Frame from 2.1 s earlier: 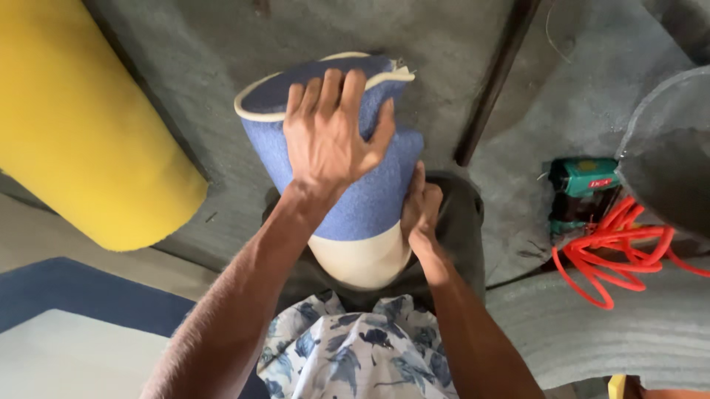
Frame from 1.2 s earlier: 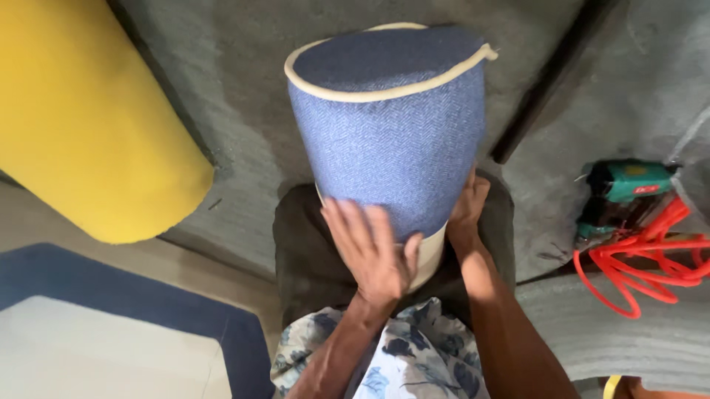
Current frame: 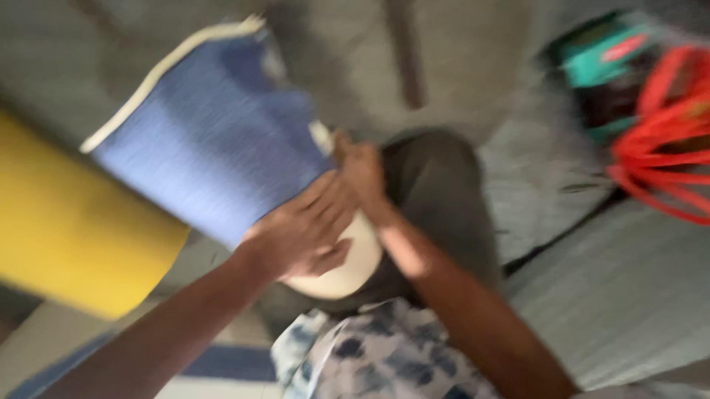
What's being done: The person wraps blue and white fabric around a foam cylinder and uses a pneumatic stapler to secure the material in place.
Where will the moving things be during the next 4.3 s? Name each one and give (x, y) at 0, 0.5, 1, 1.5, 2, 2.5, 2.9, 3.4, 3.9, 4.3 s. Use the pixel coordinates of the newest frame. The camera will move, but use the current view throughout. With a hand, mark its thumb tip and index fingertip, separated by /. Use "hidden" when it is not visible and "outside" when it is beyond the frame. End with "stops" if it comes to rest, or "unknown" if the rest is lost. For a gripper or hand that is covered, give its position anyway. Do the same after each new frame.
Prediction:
blue and white fabric-covered foam cylinder: (250, 172) (249, 165) (235, 145) (244, 136) (251, 135) (275, 189) (266, 202) (306, 241) (340, 240) (340, 248)
teal pneumatic stapler: (608, 75) (608, 75) (503, 146) (422, 192) (401, 182) (482, 122) outside stops
red coiled air hose: (666, 133) (666, 133) (595, 138) (559, 194) (548, 193) (581, 196) (646, 98) stops
left hand: (349, 256)/(348, 209) (345, 224)/(329, 191) (347, 224)/(319, 189) (338, 195)/(317, 178) (344, 186)/(322, 156) (319, 229)/(329, 181) (337, 273)/(332, 236) (326, 246)/(327, 219) (315, 222)/(278, 208) (352, 303)/(292, 289)
right hand: (339, 140)/(340, 171) (528, 112)/(606, 95) (515, 130)/(504, 160) (449, 161)/(436, 186) (433, 153)/(418, 185) (494, 152)/(502, 171) (353, 254)/(361, 207) (336, 221)/(353, 182) (416, 238)/(407, 226) (411, 227)/(391, 222)

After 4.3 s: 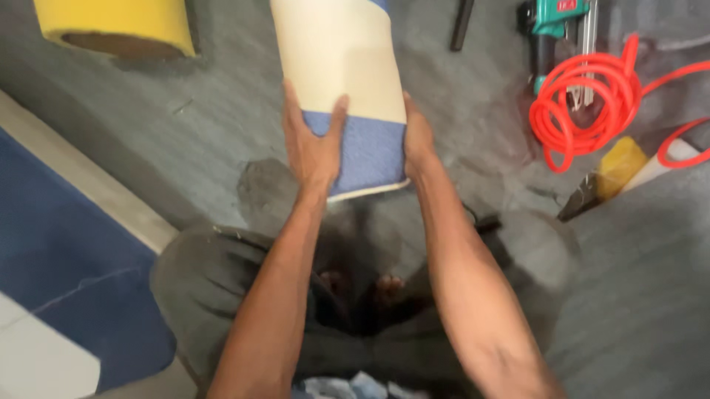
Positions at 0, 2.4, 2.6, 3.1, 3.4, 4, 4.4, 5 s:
blue and white fabric-covered foam cylinder: (342, 72) (315, 3) (320, 8) (303, 19) (313, 12) outside outside outside
right hand: (404, 97)/(380, 106) (427, 1)/(417, 37) outside/(419, 33) (389, 18)/(382, 58) (390, 9)/(387, 47) (398, 25)/(392, 62) (357, 31)/(351, 63) (361, 35)/(346, 61)

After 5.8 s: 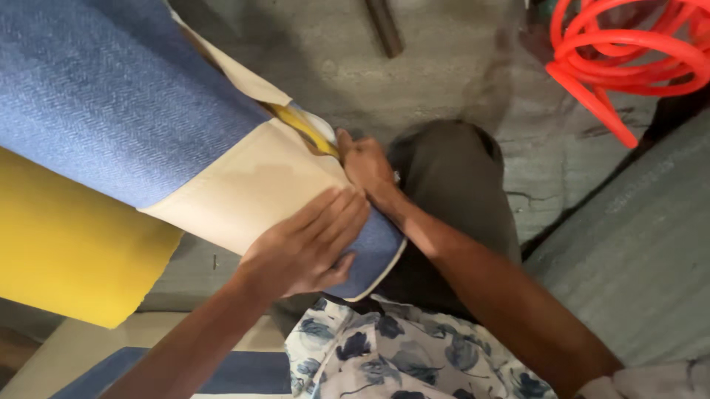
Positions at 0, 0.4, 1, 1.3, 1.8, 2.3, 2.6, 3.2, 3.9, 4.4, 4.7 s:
blue and white fabric-covered foam cylinder: (205, 155) (167, 140) (152, 142) (171, 129) (173, 132) (181, 120) (195, 158) (151, 140) (263, 148) (254, 180) (283, 208)
teal pneumatic stapler: (394, 103) (394, 103) (526, 39) (432, 146) (422, 145) (416, 157) outside outside stops
red coiled air hose: (630, 50) (630, 50) (600, 48) (542, 143) (530, 141) (543, 150) outside (704, 70) stops
left hand: (350, 254)/(354, 208) (357, 239)/(338, 204) (343, 211)/(325, 176) (338, 208)/(326, 155) (342, 207)/(329, 142) (337, 173)/(338, 105) (240, 175)/(180, 95) outside (256, 253)/(167, 207) (211, 276)/(127, 234) unknown
right hand: (345, 133)/(350, 162) (404, 65)/(429, 61) (504, 52)/(499, 93) (418, 142)/(428, 176) (415, 132)/(417, 165) (415, 131)/(415, 175) (539, 65)/(595, 2) (428, 224)/(423, 192) (351, 78)/(315, 69) (418, 144)/(361, 140) (390, 43)/(356, 65)

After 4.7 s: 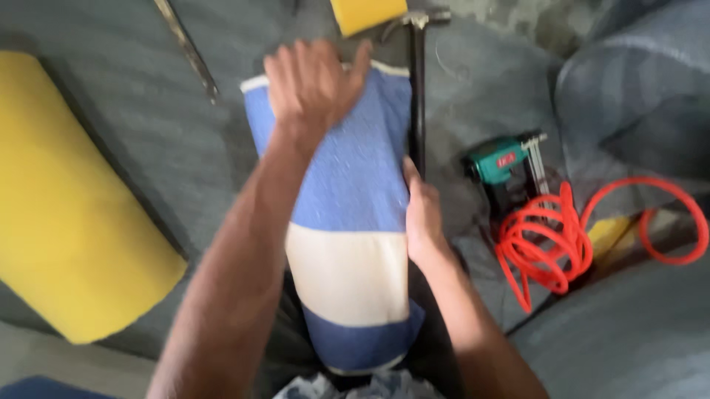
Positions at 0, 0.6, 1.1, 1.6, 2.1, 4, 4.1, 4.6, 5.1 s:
blue and white fabric-covered foam cylinder: (346, 222) (353, 203) (344, 212) (360, 217) (374, 207) (340, 223) (341, 226) (323, 217) (310, 190)
left hand: (361, 48)/(327, 56) (333, 86)/(317, 105) (333, 105)/(323, 121) (308, 132)/(297, 111) (360, 218)/(302, 185) (340, 117)/(330, 124) (335, 120)/(326, 126) (296, 107)/(296, 114) (235, 88)/(230, 109)
right hand: (412, 167)/(388, 177) (456, 186)/(447, 223) (426, 180)/(411, 207) (422, 180)/(411, 201) (427, 185)/(430, 190) (397, 207)/(380, 208) (397, 209)/(378, 208) (371, 189)/(360, 210) (356, 144)/(344, 166)

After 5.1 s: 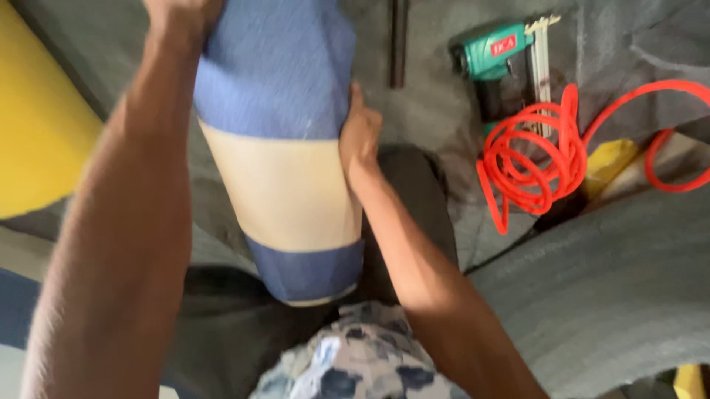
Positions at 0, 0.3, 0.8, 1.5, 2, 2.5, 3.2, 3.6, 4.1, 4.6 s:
blue and white fabric-covered foam cylinder: (283, 139) (272, 150) (268, 136) (288, 154) (281, 125) (280, 135) (302, 126) (288, 129) (255, 81) (248, 54)
left hand: outside/(159, 1) outside/(160, 16) (138, 1)/(141, 3) outside/(207, 7) outside/(202, 1) (135, 53)/(119, 29) (309, 104)/(286, 40) (388, 72)/(395, 41) (316, 142)/(336, 107) (312, 141)/(305, 118)
right hand: (350, 79)/(331, 108) (344, 86)/(331, 120) (333, 103)/(334, 148) (373, 121)/(356, 151) (394, 133)/(386, 166) (371, 112)/(352, 127) (364, 139)/(368, 141) (347, 124)/(343, 142) (331, 83)/(331, 119) (381, 49)/(389, 54)

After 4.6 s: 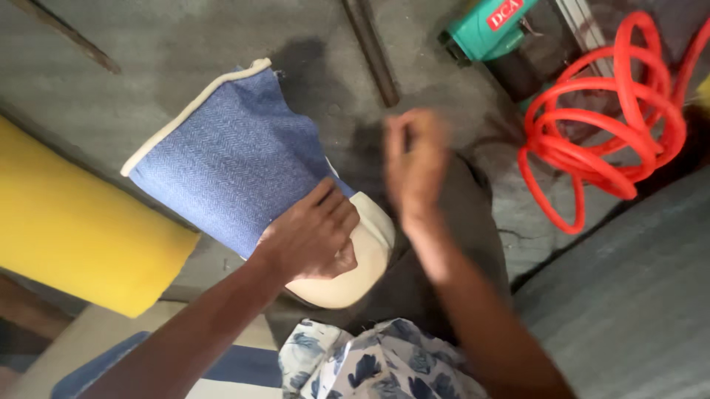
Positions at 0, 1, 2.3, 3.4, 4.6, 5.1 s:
blue and white fabric-covered foam cylinder: (266, 188) (260, 187) (272, 193) (265, 217) (258, 279) (242, 263)
teal pneumatic stapler: (513, 44) (424, 207) (476, 170) outside stops
red coiled air hose: (605, 122) (518, 201) (557, 207) (573, 155) stops
left hand: (352, 251)/(339, 219) (337, 236)/(321, 197) (340, 223)/(339, 172) (159, 264)/(211, 213) (68, 273)/(90, 245) (42, 261)/(92, 243)
right hand: (393, 121)/(404, 124) (413, 170)/(403, 198) (439, 153)/(434, 179) (343, 195)/(343, 176) (368, 281)/(381, 241) (409, 262)/(431, 244)

